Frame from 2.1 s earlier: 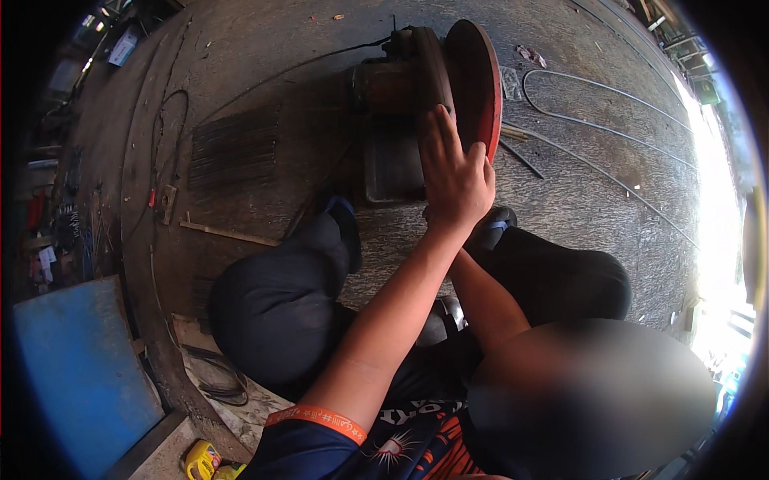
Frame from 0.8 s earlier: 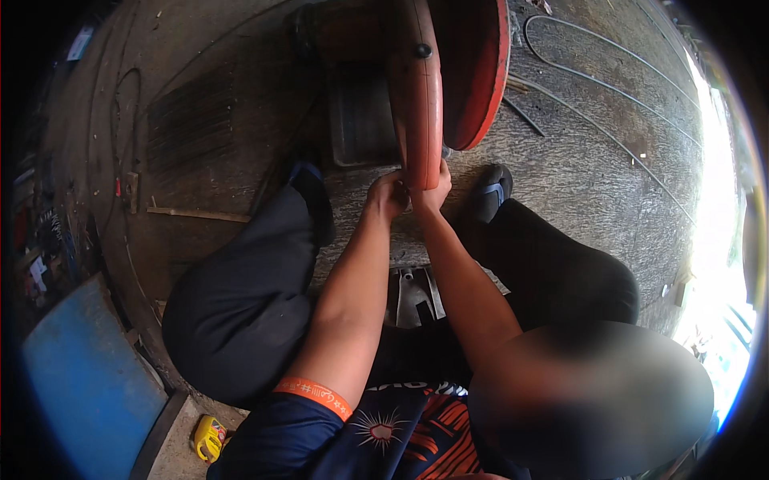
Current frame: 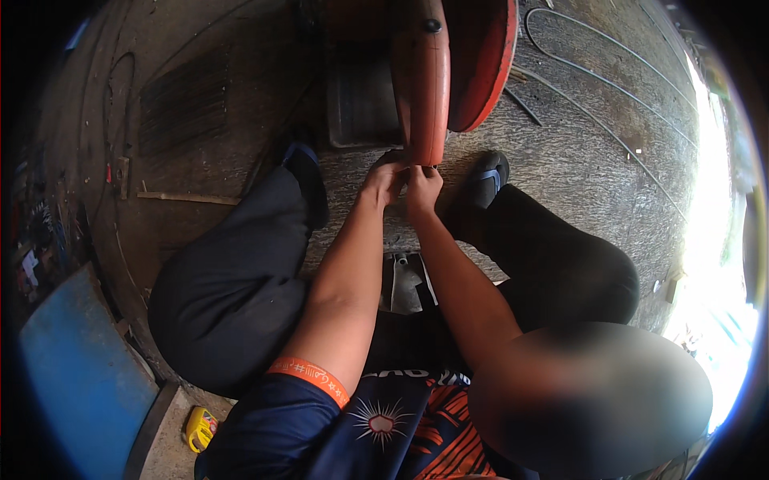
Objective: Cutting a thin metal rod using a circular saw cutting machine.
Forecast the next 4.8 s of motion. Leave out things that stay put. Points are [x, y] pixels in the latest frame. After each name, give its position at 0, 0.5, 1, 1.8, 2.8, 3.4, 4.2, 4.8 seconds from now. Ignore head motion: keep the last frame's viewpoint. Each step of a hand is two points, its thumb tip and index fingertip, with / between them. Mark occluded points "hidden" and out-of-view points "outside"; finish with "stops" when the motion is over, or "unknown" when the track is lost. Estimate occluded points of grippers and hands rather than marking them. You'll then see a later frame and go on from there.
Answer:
red chop saw: [423, 50] [423, 50] [423, 50] [423, 50] [445, 36] [454, 20] [452, 5] outside
metal vise screw crank: hidden [397, 155] [406, 159] hidden [404, 153] [403, 152] [405, 149] [413, 153]
left hand: [407, 158]/[412, 153] [401, 152]/[407, 150] [399, 149]/[406, 148] [407, 149]/[409, 153] [468, 31]/[457, 32] outside outside outside
right hand: [417, 153]/[410, 158] [421, 153]/[415, 156] [432, 145]/[433, 149] [428, 146]/[419, 158] [425, 136]/[406, 145] [423, 141]/[410, 153] [422, 140]/[408, 140] [415, 147]/[412, 144]

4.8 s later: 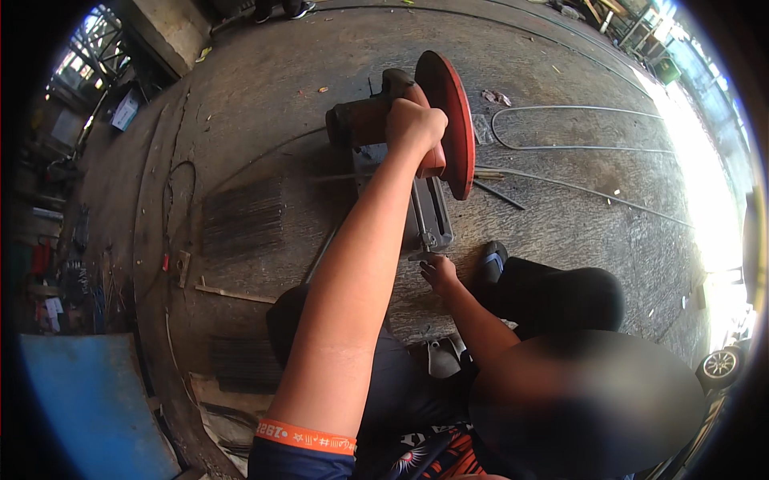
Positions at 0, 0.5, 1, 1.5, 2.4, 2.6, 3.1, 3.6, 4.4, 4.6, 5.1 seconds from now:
red chop saw: [415, 120] [413, 127] [414, 131] [411, 133] [413, 149] [412, 151] [411, 153] [410, 154] [410, 159] stops
left hand: [432, 123]/[422, 121] [427, 121]/[417, 124] [429, 124]/[416, 123] [436, 155]/[424, 162] [434, 193]/[419, 183] [434, 198]/[419, 188] [435, 205]/[416, 190] [434, 209]/[415, 193] [434, 214]/[414, 197] stops
right hand: [431, 253]/[428, 252] [423, 260]/[422, 260] [461, 101]/[472, 86] [447, 136]/[460, 112] [449, 165]/[463, 141] [449, 167]/[464, 145] [447, 172]/[463, 152] [447, 177]/[461, 158] stops

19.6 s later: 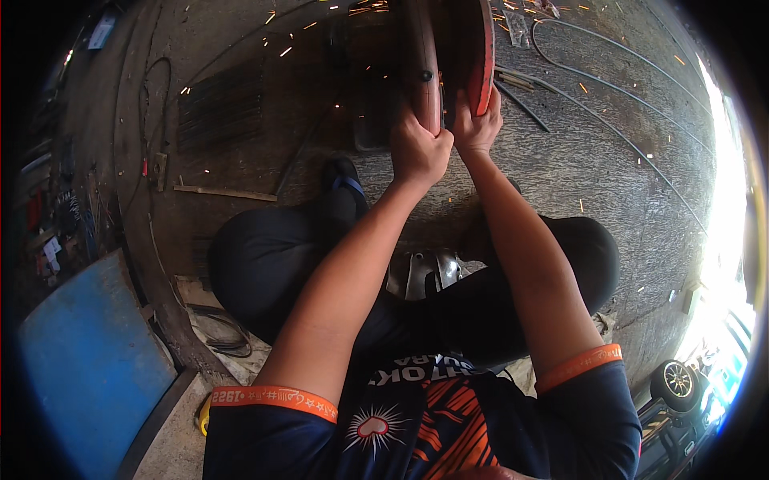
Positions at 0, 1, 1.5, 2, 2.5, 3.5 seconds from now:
right hand: [458, 91]/[485, 76] [458, 93]/[485, 78] [457, 93]/[483, 79] [457, 95]/[482, 80] [456, 96]/[480, 81] [453, 105]/[471, 93]

